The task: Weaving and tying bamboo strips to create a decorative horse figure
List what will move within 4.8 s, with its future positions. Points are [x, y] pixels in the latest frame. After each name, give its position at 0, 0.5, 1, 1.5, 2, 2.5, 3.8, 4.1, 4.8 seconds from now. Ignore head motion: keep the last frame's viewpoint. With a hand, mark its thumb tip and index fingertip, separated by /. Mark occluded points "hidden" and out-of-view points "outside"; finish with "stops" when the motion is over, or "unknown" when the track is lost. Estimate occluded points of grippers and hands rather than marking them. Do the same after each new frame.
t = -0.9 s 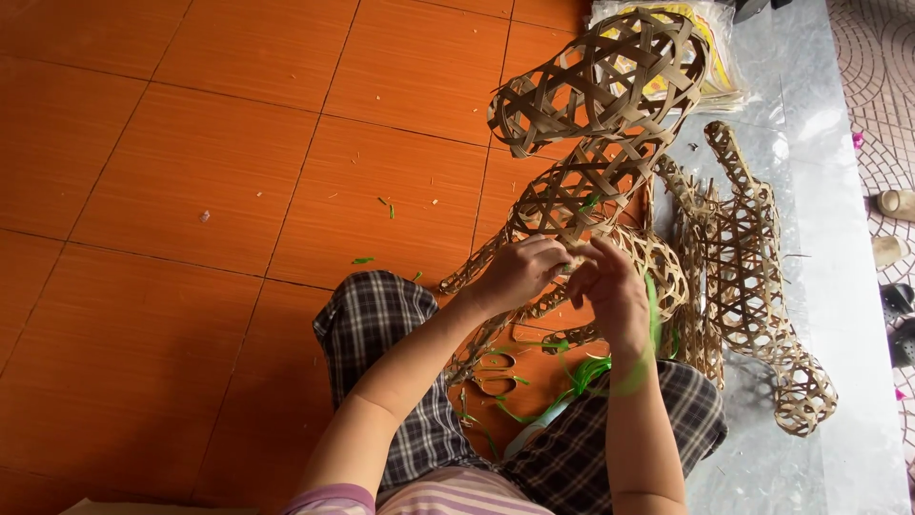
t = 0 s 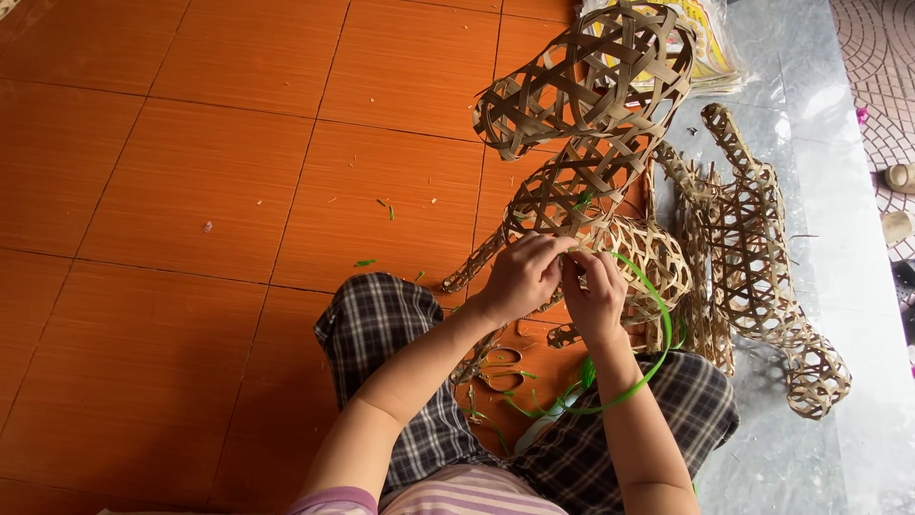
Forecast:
large woven bamboo horse: [593, 179] [593, 180] [595, 179] [594, 180] [588, 174] [594, 167] [575, 170] stops
yellow-handled scissors: [489, 369] [489, 369] [489, 369] [489, 369] [489, 369] [489, 369] [482, 369] [474, 362] [533, 311]
green tying strip: [665, 322] [662, 401] [658, 408] [652, 398] [655, 418] [604, 390] [514, 214] [512, 214] [500, 206]
left hand: [559, 255]/[580, 237] [548, 244]/[562, 240] [549, 258]/[556, 256] [540, 268]/[550, 271] [534, 320]/[523, 294] [503, 262]/[495, 251] [504, 216]/[513, 234] [504, 219]/[512, 236] [489, 201]/[502, 217]
right hand: [570, 257]/[569, 255] [562, 265]/[554, 262] [565, 257]/[558, 262] [595, 242]/[602, 244] [573, 257]/[561, 238] [523, 302]/[532, 260] [484, 385]/[478, 348] [486, 385]/[479, 346] [534, 340]/[541, 319]

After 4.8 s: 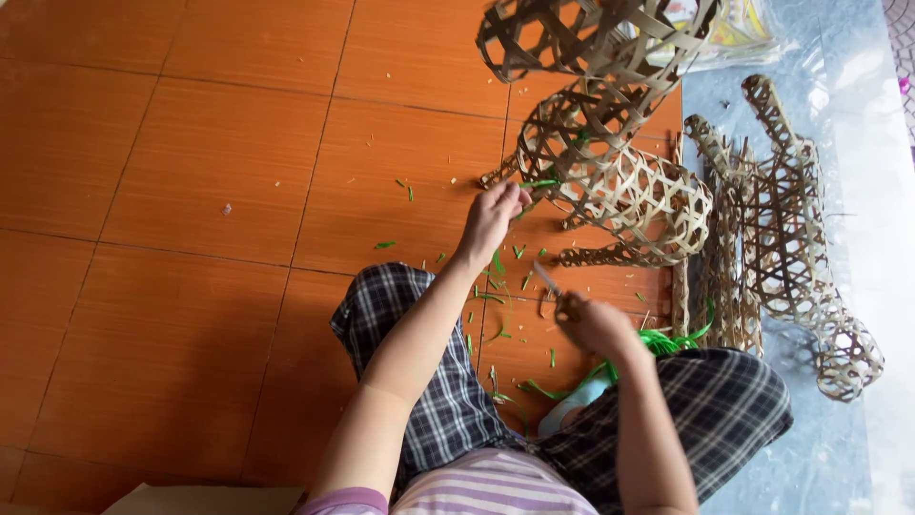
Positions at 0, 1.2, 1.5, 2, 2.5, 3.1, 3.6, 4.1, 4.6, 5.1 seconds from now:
large woven bamboo horse: [606, 150] [598, 135] [600, 131] [605, 134] [597, 138] [504, 120] [532, 154] [532, 166] [490, 147] [517, 177]
yellow-handled scissors: [559, 295] [561, 239] [571, 276] [583, 270] [572, 278] [570, 269] [575, 258] [576, 257] [548, 276] [561, 270]
green tying strip: [526, 187] [551, 316] stops
left hand: [516, 183]/[529, 199] [522, 210]/[505, 179] [539, 206]/[523, 202] [544, 176]/[542, 181] [543, 166]/[551, 196] [483, 153]/[491, 163] [489, 162]/[499, 169] [440, 214]/[450, 216] [464, 183]/[478, 180] [475, 220]/[489, 215]
right hand: [559, 324]/[566, 302] [569, 242]/[546, 256] [563, 287]/[563, 283] [568, 278]/[579, 271] [556, 286]/[564, 277] [559, 274]/[551, 260] [562, 253]/[550, 247] [558, 254]/[556, 259] [532, 278]/[538, 265] [545, 250]/[550, 238]

